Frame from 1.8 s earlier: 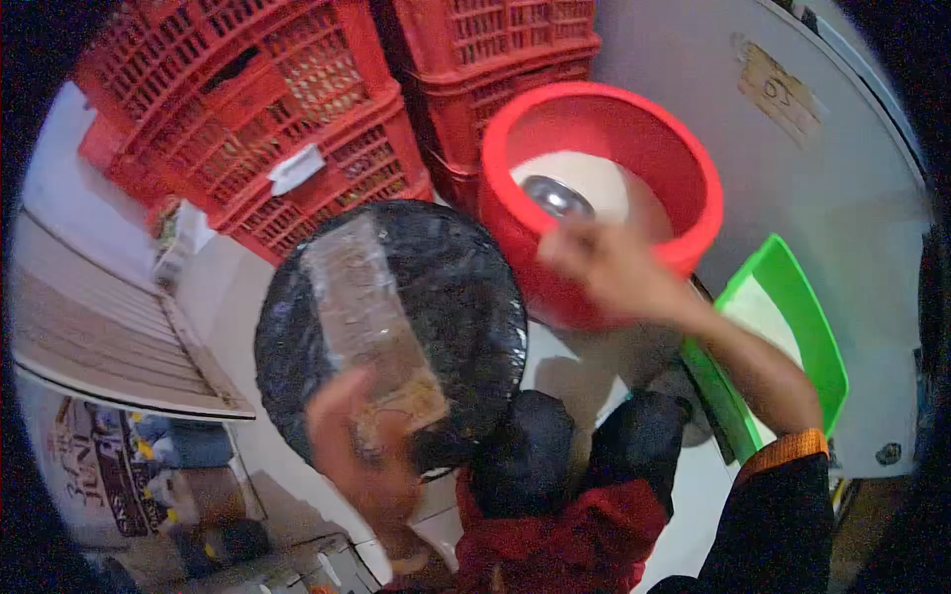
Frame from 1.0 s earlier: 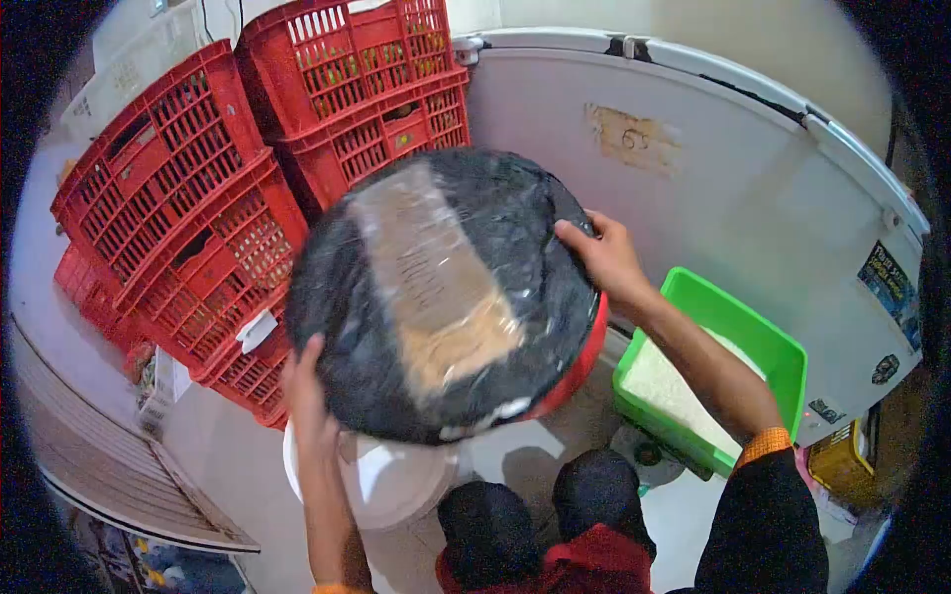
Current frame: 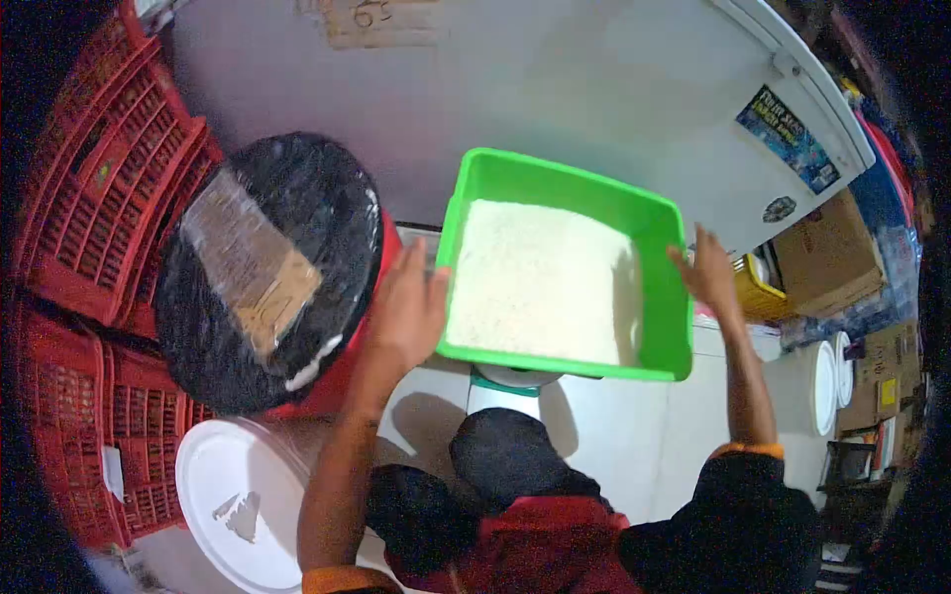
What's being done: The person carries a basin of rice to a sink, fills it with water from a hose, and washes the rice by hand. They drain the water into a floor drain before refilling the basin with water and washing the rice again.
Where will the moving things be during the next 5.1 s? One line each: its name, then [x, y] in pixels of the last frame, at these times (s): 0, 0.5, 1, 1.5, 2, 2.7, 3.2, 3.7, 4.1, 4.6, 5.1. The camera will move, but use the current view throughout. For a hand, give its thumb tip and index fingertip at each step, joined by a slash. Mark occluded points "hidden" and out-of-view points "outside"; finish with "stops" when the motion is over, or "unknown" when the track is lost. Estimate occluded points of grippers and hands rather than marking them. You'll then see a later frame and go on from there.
green plastic basin of rice: [565, 270] [621, 274] hidden hidden hidden hidden hidden hidden hidden hidden hidden
left hand: [439, 270]/[419, 247] [432, 189]/[422, 236] unknown
right hand: [676, 248]/[699, 221] [751, 225]/[751, 251] unknown

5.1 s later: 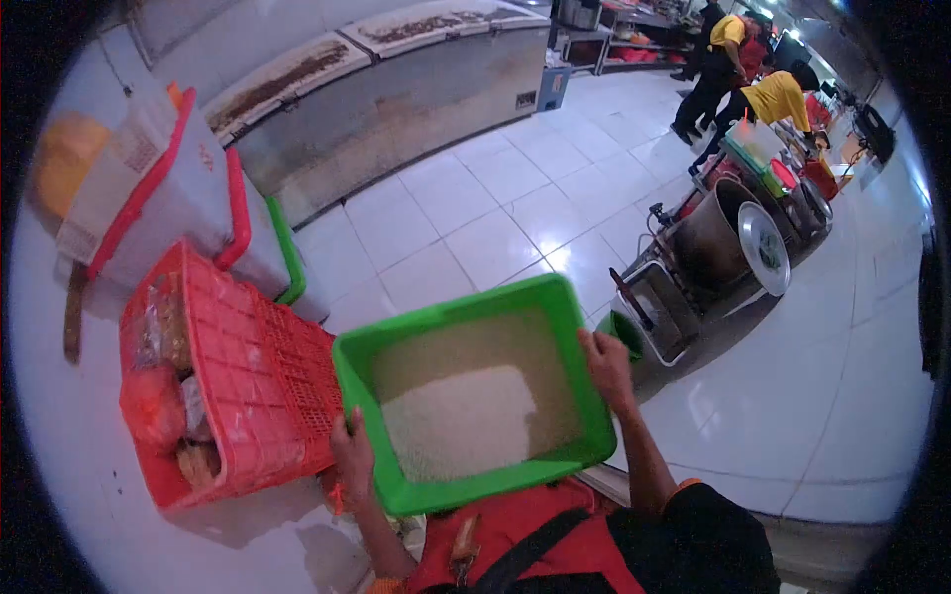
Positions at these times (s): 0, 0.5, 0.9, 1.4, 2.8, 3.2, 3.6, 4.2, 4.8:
green plastic basin of rice: [473, 395] [507, 189] [549, 92] [593, 55] [671, 30] [697, 37] [725, 47] [756, 65] [772, 72]
left hand: [355, 411]/[356, 421] [428, 162]/[416, 172] [490, 81]/[483, 85] [550, 44]/[546, 46] [652, 20]/[650, 21] [687, 27]/[685, 28] [715, 38]/[713, 39] [746, 55]/[744, 57] [764, 64]/[762, 65]
right hand: [579, 331]/[593, 348] [580, 190]/[590, 212] [600, 97]/[608, 113] [631, 59]/[634, 69] [689, 38]/[691, 43] [712, 47]/[712, 50] [738, 57]/[739, 60] [766, 72]/[766, 75] [782, 79]/[782, 81]

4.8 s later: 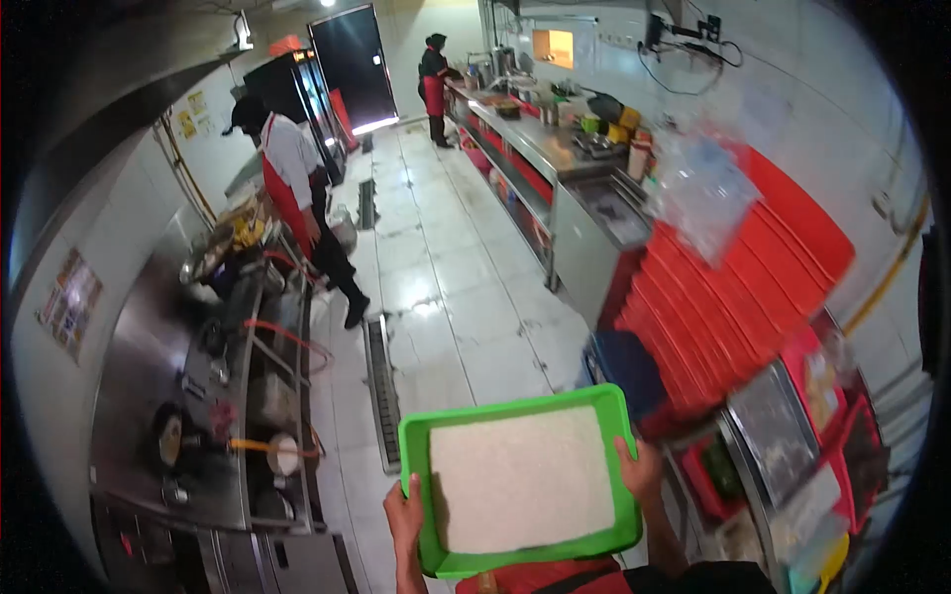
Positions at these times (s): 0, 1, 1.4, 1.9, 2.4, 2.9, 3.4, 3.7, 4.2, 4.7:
green plastic basin of rice: [519, 481] [429, 150] [409, 123] [403, 111] [385, 99] [376, 97] [370, 91] [374, 88] [388, 81] [408, 72]
left hand: [413, 477]/[415, 490] [390, 157]/[389, 165] [376, 133]/[378, 140] [373, 118]/[373, 123] [362, 107]/[363, 111] [353, 104]/[355, 107] [351, 97]/[352, 100] [358, 92]/[359, 94] [373, 84]/[373, 87] [399, 73]/[398, 75]
right hand: [619, 440]/[626, 449] [469, 131]/[474, 144] [435, 106]/[441, 114] [422, 96]/[427, 103] [401, 88]/[406, 92] [388, 86]/[392, 90] [383, 83]/[386, 86] [388, 81]/[390, 84] [400, 74]/[401, 77] [419, 69]/[419, 72]

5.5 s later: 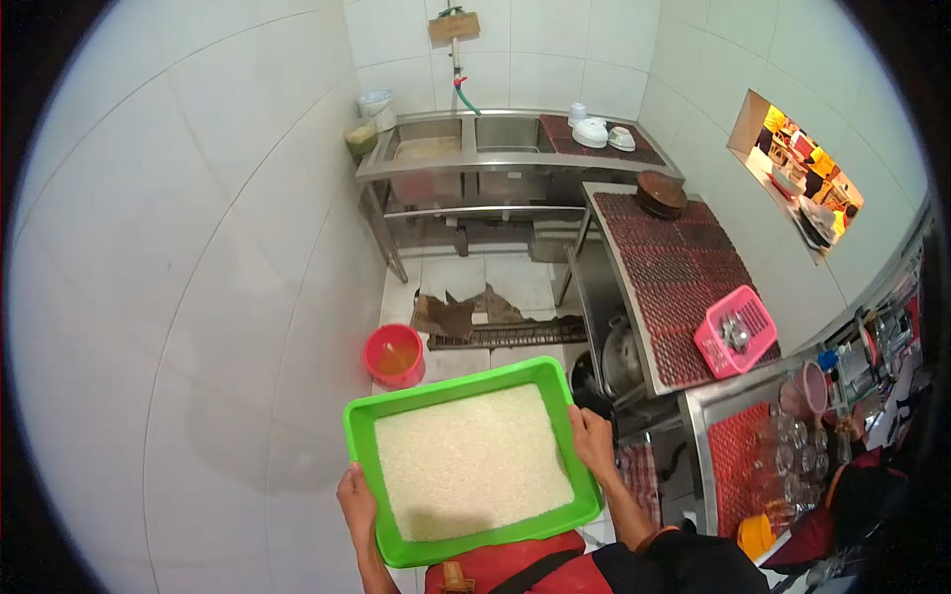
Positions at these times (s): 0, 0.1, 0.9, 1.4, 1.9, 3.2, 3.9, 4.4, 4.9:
green plastic basin of rice: [473, 460] [467, 413] [463, 166] [483, 128] [483, 120] [474, 121] stops
left hand: [354, 465]/[368, 478] [357, 408]/[366, 427] [403, 157]/[403, 170] [439, 116]/[439, 126] stops
right hand: [571, 408]/[579, 422] [565, 368]/[571, 388] [525, 143]/[528, 138] [527, 112]/[528, 117] [525, 110]/[526, 107] [481, 81]/[486, 85] [495, 120]/[500, 118] [488, 133]/[494, 131] [474, 143]/[479, 132]

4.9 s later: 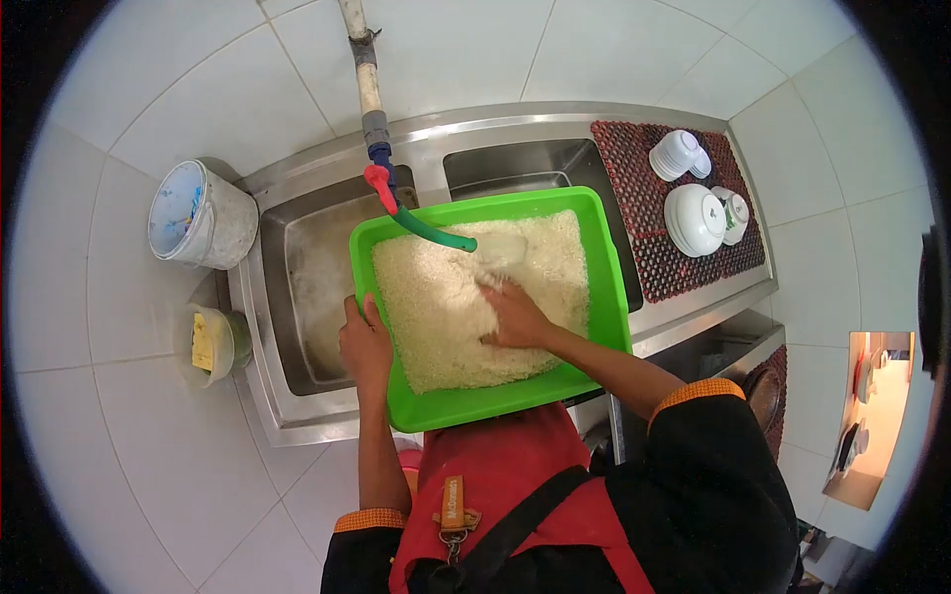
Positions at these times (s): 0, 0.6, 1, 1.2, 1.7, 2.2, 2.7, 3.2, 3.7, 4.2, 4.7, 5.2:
green plastic basin of rice: [489, 307] [486, 307] [486, 309] [486, 308] [483, 310] [482, 308] [483, 308] [482, 302] [477, 300] [476, 301] [481, 303] [471, 315]
left hand: [370, 298]/[360, 302] [369, 298]/[362, 300] [368, 299]/[362, 302] [369, 298]/[364, 302] [368, 298]/[363, 301] [367, 297]/[364, 302] [369, 298]/[363, 301] [368, 297]/[366, 300] [367, 296]/[364, 303] [368, 298]/[362, 308] [375, 300]/[362, 306] [364, 315]/[351, 320]
right hand: [483, 335]/[483, 275] [466, 329]/[464, 273] [438, 345]/[412, 299] [445, 339]/[424, 303] [468, 348]/[454, 306] [487, 360]/[466, 321] [528, 286]/[522, 260] [461, 355]/[450, 286] [441, 322]/[393, 286] [476, 331]/[456, 310] [492, 339]/[479, 331] [508, 349]/[473, 318]

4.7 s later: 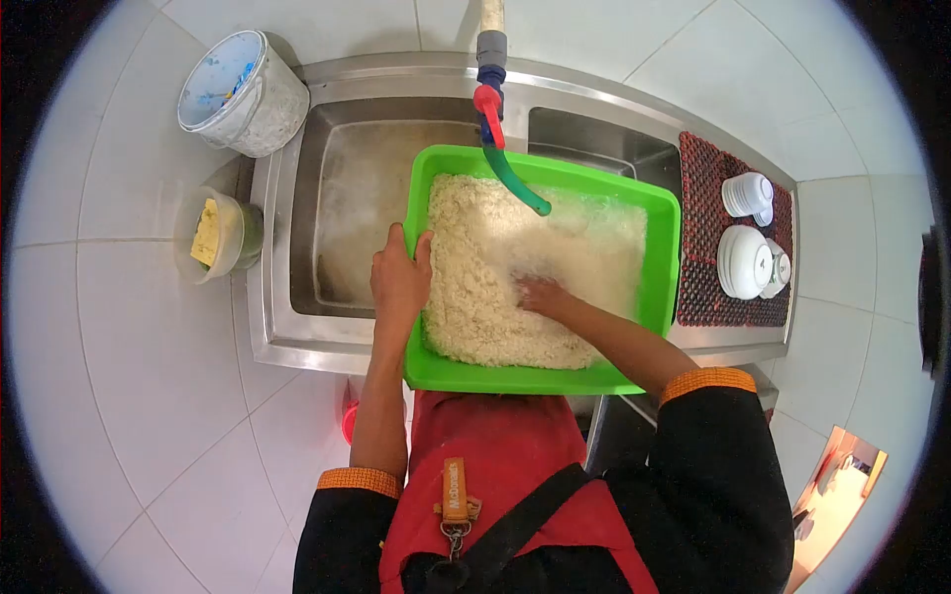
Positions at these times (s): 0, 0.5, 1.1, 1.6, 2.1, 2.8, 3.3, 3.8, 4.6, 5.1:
green plastic basin of rice: [541, 273] [526, 282] stops
left hand: [427, 234]/[408, 236] [409, 247]/[392, 248] [409, 244]/[392, 249] [405, 237]/[390, 250] stops
right hand: [521, 307]/[509, 295] [546, 327]/[523, 285] [512, 281]/[486, 267] [435, 263]/[430, 235] [425, 347]/[417, 310] [516, 338]/[513, 308] [477, 314]/[472, 299] [441, 240]/[434, 227] [592, 231]/[599, 216] [518, 257]/[533, 237]

